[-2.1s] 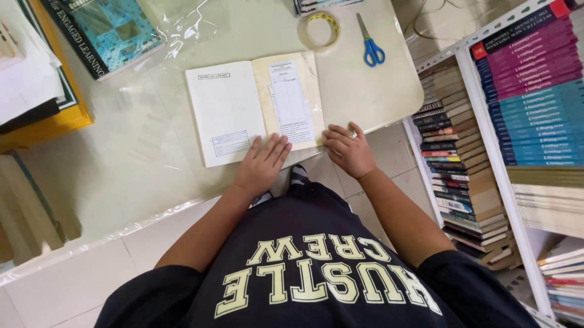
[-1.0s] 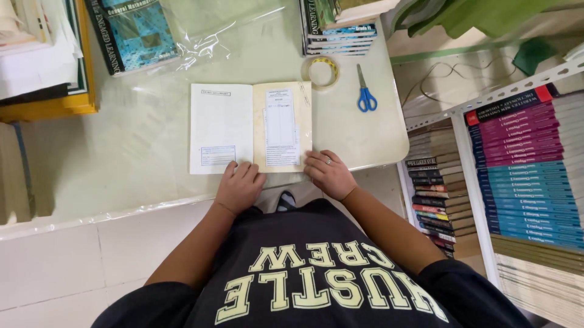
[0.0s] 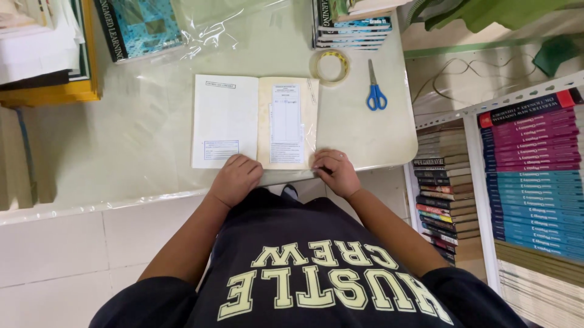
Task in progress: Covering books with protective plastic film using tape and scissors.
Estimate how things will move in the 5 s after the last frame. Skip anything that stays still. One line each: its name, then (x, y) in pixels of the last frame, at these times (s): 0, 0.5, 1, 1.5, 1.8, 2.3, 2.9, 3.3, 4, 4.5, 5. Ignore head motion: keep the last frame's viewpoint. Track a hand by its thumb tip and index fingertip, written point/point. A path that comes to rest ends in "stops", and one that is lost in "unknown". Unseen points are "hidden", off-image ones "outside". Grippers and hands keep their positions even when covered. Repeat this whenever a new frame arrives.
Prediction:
left hand: (260, 177)/(259, 174) (256, 169)/(258, 168) (256, 168)/(252, 166) (257, 167)/(259, 167) (259, 164)/(258, 163) (260, 160)/(261, 160) (275, 162)/(263, 149) (312, 176)/(309, 158) (306, 168)/(308, 152) (324, 181)/(308, 163) (315, 176)/(308, 174)
right hand: (317, 171)/(317, 167) (316, 171)/(317, 166) (314, 169)/(315, 167) (319, 166)/(319, 163) (318, 163)/(321, 159) (321, 157)/(320, 152) (322, 159)/(322, 154) (320, 158)/(320, 154) (321, 163)/(320, 158) (321, 166)/(316, 160) (329, 168)/(322, 162)

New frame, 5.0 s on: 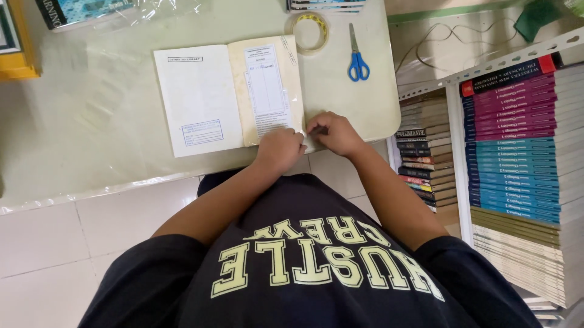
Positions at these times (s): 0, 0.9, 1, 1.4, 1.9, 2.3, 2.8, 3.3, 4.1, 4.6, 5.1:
left hand: (303, 147)/(296, 145) (297, 141)/(293, 140) (295, 139)/(292, 138) (291, 136)/(287, 138) (297, 138)/(287, 139) (294, 142)/(286, 139) (291, 138)/(287, 136) (292, 140)/(282, 133) (289, 135)/(282, 131) (299, 146)/(291, 138) (295, 148)/(293, 147)
right hand: (317, 139)/(309, 132) (306, 138)/(307, 134) (305, 137)/(306, 135) (306, 133)/(306, 130) (304, 139)/(313, 120) (306, 141)/(308, 123) (311, 146)/(302, 141) (304, 147)/(302, 140) (307, 147)/(301, 139) (305, 147)/(303, 137) (307, 148)/(303, 131)

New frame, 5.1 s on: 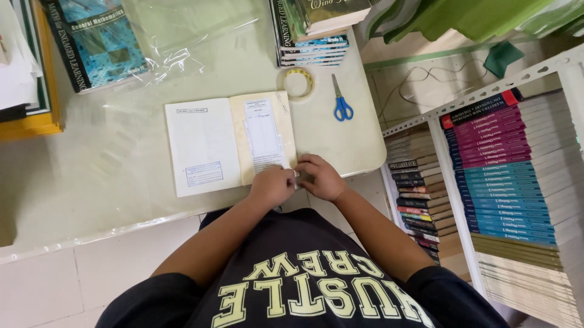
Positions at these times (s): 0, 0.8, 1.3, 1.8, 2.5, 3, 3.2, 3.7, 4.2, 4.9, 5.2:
left hand: (291, 185)/(289, 184) (294, 186)/(290, 184) (295, 183)/(290, 180) (287, 180)/(281, 180) (286, 180)/(275, 179) (288, 181)/(278, 177) (288, 182)/(279, 178) (287, 181)/(279, 176) (262, 202)/(264, 182) (253, 188)/(251, 185) (249, 189)/(248, 186)
right hand: (302, 184)/(297, 169) (299, 185)/(290, 166) (298, 183)/(296, 166) (296, 176)/(298, 173) (298, 177)/(298, 174) (301, 183)/(295, 177) (300, 185)/(294, 179) (291, 190)/(292, 180) (294, 181)/(295, 177) stops

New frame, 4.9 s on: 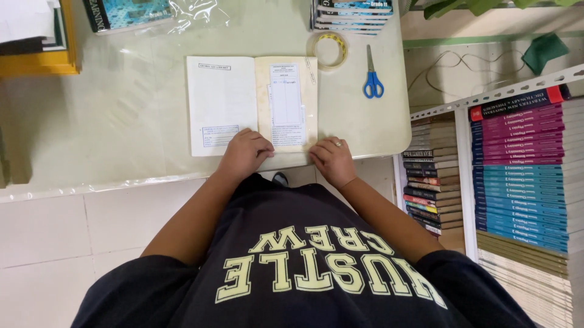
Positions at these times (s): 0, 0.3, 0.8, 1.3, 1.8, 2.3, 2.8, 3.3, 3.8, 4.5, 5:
open book with clear plastic cover: (255, 106) (253, 108) (252, 108) (252, 103) (251, 106) (248, 104) (248, 104) (249, 104) (245, 103) (227, 100) (227, 102)
left hand: (271, 154)/(269, 151) (267, 154)/(266, 152) (267, 150)/(263, 146) (269, 148)/(258, 143) (265, 152)/(247, 144) (292, 163)/(303, 145) (293, 162)/(303, 147) (292, 163)/(303, 146) (288, 164)/(298, 147) (268, 156)/(282, 143) (270, 158)/(284, 146)
right hand: (312, 157)/(312, 153) (313, 152)/(310, 151) (310, 150)/(310, 148) (310, 145)/(317, 135) (310, 148)/(325, 131) (319, 145)/(330, 139) (314, 148)/(324, 140) (318, 149)/(323, 132) (310, 136)/(318, 130) (316, 107)/(320, 91) (331, 101)/(337, 93)

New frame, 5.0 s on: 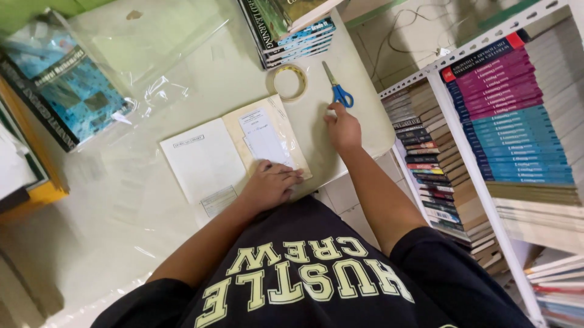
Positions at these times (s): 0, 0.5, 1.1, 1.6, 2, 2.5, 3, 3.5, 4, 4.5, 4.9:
open book with clear plastic cover: (235, 157) (244, 155) (246, 157) (244, 155) (247, 155) (246, 157) (243, 159) (243, 158) (246, 156) (249, 153) (249, 153)
blue-handled scissors: (337, 87) (348, 85) stops
strip of clear tape: hidden hidden hidden hidden (324, 163) (311, 168) (306, 169) (302, 170) stops
left hand: (291, 193)/(301, 178) (301, 182)/(306, 173) (301, 186)/(305, 178) (297, 186)/(308, 174) (300, 191)/(311, 177) (302, 192)/(312, 177) (308, 163)/(298, 146) (298, 171)/(295, 168) (297, 175)/(290, 173) (295, 180)/(291, 183) (291, 177)/(286, 185)
right hand: (328, 118)/(331, 108) (337, 106)/(338, 102) (337, 109)/(339, 108) (329, 114)/(330, 112) (328, 152)/(329, 149) (321, 164)/(326, 158) (315, 167)/(321, 161) (314, 168)/(319, 161) (314, 167)/(318, 158) (311, 165)/(313, 162) (309, 168)/(313, 164)

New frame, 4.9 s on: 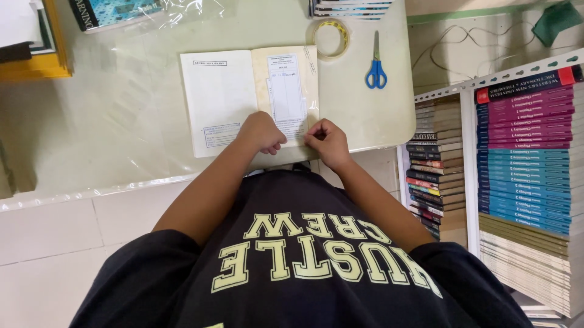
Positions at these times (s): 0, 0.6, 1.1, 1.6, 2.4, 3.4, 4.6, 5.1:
roll of clear tape: (329, 39) (329, 39) (329, 39) (329, 39) (329, 39) (329, 39) (357, 67) (327, 90)
left hand: (285, 139)/(278, 146) (283, 137)/(278, 144) (282, 136)/(277, 143) (279, 135)/(275, 144) (285, 136)/(266, 131) (302, 154)/(313, 142) (361, 92)/(359, 73) (330, 117)/(323, 100)
right hand: (306, 137)/(310, 135) (303, 135)/(309, 134) (304, 134)/(309, 133) (302, 131)/(308, 129) (293, 135)/(316, 120) (330, 137)/(334, 136) (377, 91)/(384, 59) (365, 77)/(365, 75)

